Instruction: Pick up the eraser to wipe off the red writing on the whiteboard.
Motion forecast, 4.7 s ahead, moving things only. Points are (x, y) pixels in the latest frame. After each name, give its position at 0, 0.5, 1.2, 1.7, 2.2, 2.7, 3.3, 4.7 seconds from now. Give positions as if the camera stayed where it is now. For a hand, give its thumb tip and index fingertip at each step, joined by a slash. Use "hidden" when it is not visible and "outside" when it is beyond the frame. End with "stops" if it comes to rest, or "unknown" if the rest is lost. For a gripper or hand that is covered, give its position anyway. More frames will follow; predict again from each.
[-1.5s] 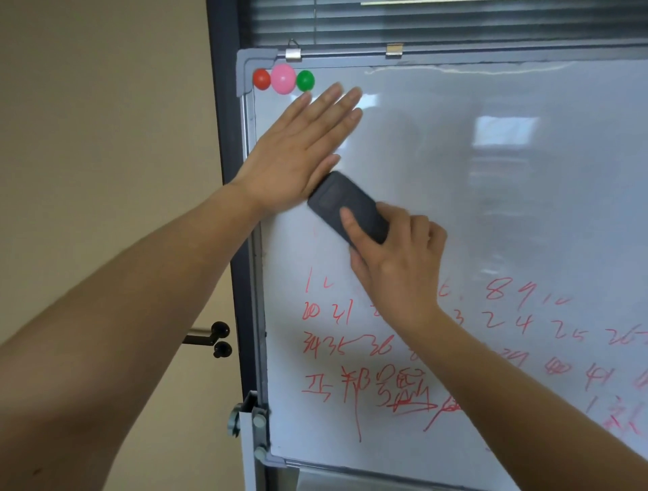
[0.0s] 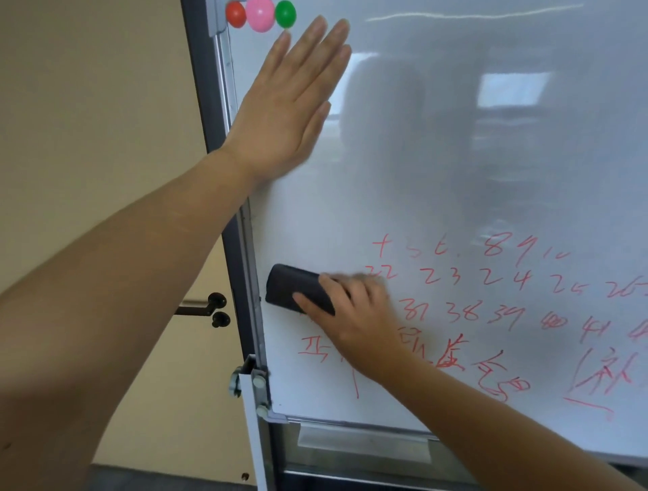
black whiteboard eraser: (306, 290) (316, 243) (323, 274) (319, 325) (325, 305) (332, 284) (454, 230) (612, 208)
left hand: (323, 92)/(341, 38) (324, 92)/(339, 40) (336, 100)/(340, 39) (343, 194)/(336, 136) (336, 214)/(334, 165) (327, 211)/(333, 167) (332, 215)/(333, 171) (336, 218)/(337, 172)
right hand: (333, 306)/(305, 282) (344, 255)/(319, 231) (348, 290)/(324, 265) (348, 343)/(317, 320) (349, 304)/(319, 296) (357, 293)/(335, 272) (435, 256)/(462, 222) (570, 228)/(628, 199)

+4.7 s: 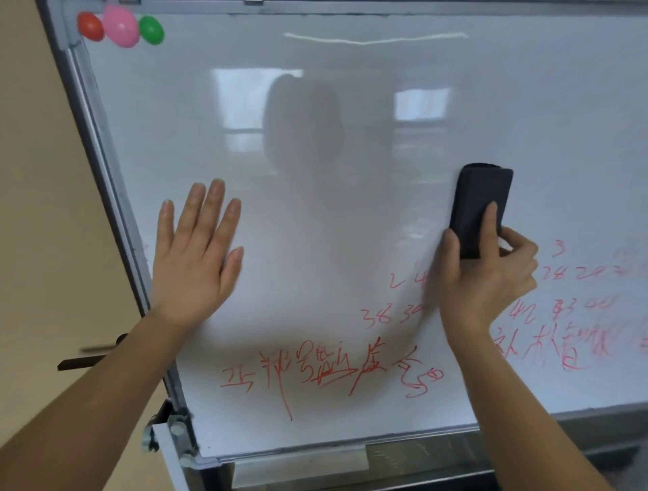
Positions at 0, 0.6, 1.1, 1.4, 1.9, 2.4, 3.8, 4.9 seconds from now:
black whiteboard eraser: (479, 211) (353, 243) (430, 234) (478, 234) (465, 241) (403, 292) (396, 307) (414, 294)
left hand: (237, 241)/(229, 194) (237, 240)/(232, 193) (326, 217)/(335, 167) (377, 218)/(389, 176) (375, 218)/(388, 176) (371, 214)/(385, 175) stops
right hand: (451, 231)/(489, 202) (346, 259)/(363, 232) (424, 251)/(443, 222) (468, 253)/(492, 223) (449, 263)/(478, 231) (402, 307)/(411, 280) (400, 320)/(400, 296) (420, 305)/(419, 284)

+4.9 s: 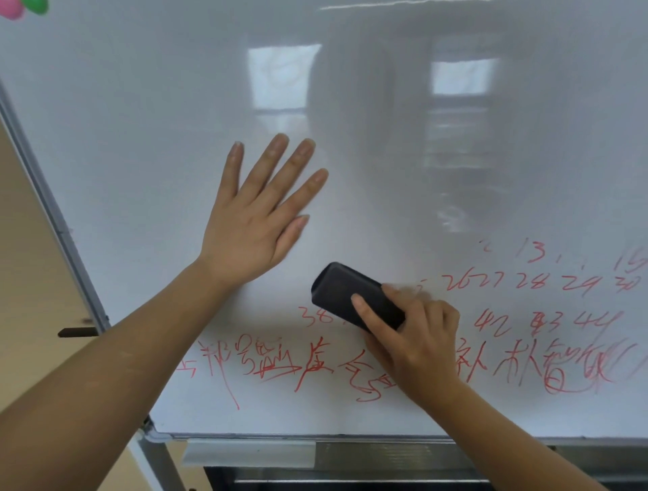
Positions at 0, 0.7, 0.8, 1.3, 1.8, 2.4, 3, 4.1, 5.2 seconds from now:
black whiteboard eraser: (357, 299) (422, 250) (449, 228) (489, 208) (429, 280) (536, 223) (502, 255) (575, 230) outside
left hand: (303, 204)/(317, 157) (310, 203)/(323, 156) (311, 202)/(324, 157) (308, 204)/(322, 157) (308, 204)/(322, 158) (310, 204)/(323, 156) (440, 191)/(470, 148) (454, 201)/(481, 158) (562, 205)/(596, 161)
right hand: (366, 311)/(362, 288) (426, 265)/(428, 236) (450, 247)/(459, 212) (475, 233)/(504, 196) (426, 293)/(434, 269) (519, 246)/(554, 213) (487, 274)/(513, 243) (559, 253)/(595, 221) (644, 220)/outside

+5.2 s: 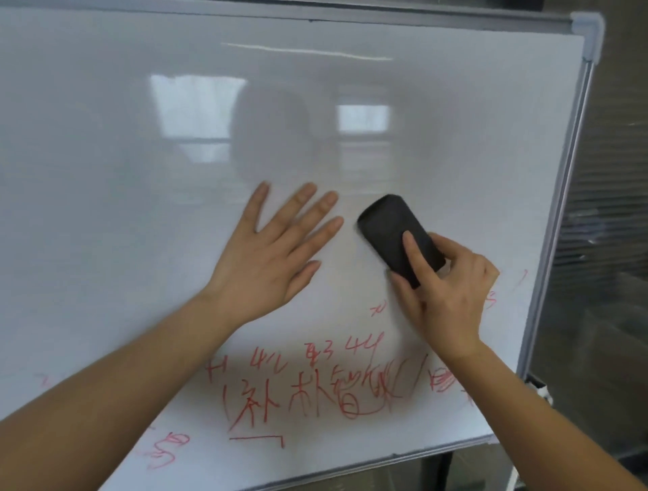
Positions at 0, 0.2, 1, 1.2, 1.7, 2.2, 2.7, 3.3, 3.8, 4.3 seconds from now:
black whiteboard eraser: (401, 240) (421, 222) (384, 293) (429, 247) (391, 281) (419, 277) (486, 226) (445, 280) (512, 258) (428, 297)
right hand: (397, 260)/(412, 227) (416, 242)/(435, 209) (393, 304)/(389, 283) (428, 262)/(437, 234) (396, 292)/(403, 267) (431, 287)/(426, 265) (478, 247)/(498, 217) (437, 301)/(455, 270) (496, 276)/(523, 245) (418, 313)/(433, 284)

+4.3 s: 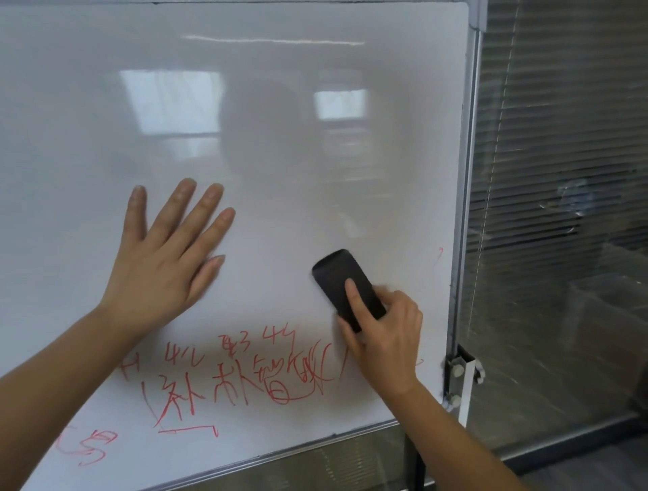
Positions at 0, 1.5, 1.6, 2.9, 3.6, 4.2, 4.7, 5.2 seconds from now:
black whiteboard eraser: (348, 290) (430, 314) (431, 313) (87, 295) outside outside outside outside
left hand: (218, 245)/(222, 197) (221, 247)/(222, 197) (221, 247)/(222, 197) outside outside outside outside outside
right hand: (341, 306)/(351, 275) (409, 332)/(435, 303) (410, 331)/(437, 301) (86, 322)/(84, 285) outside outside outside (10, 362)/outside

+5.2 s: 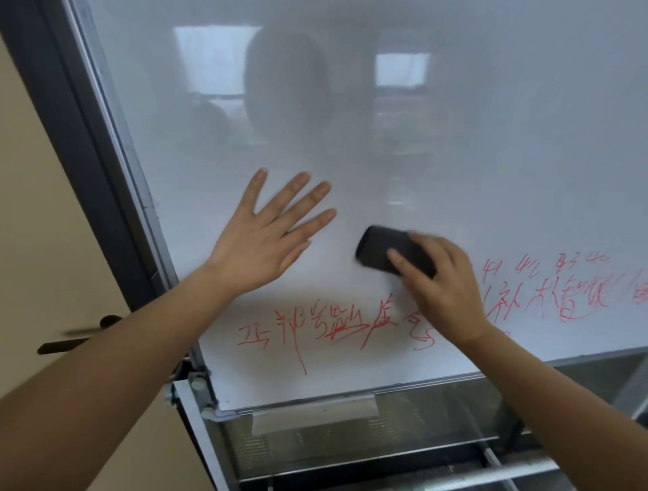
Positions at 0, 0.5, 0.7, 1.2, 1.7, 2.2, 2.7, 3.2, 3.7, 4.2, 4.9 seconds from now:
black whiteboard eraser: (397, 253) (376, 289) (379, 294) (496, 244) (471, 276) (511, 259) (621, 240) (580, 246) (497, 272) (580, 252) (455, 257)
left hand: (307, 231)/(330, 197) (307, 230)/(331, 196) (308, 229)/(332, 197) (346, 233)/(371, 200) (484, 206)/(524, 176) (486, 209)/(519, 177) (479, 206)/(512, 177) (473, 205)/(503, 176) (474, 205)/(507, 177) (475, 206)/(506, 177) (302, 220)/(331, 192)
right hand: (410, 258)/(399, 238) (389, 306)/(378, 280) (394, 306)/(382, 282) (486, 260)/(505, 231) (482, 290)/(477, 265) (522, 271)/(523, 248) (600, 253)/(631, 228) (559, 256)/(587, 232) (498, 279)/(504, 263) (561, 266)/(586, 242) (439, 276)/(461, 244)

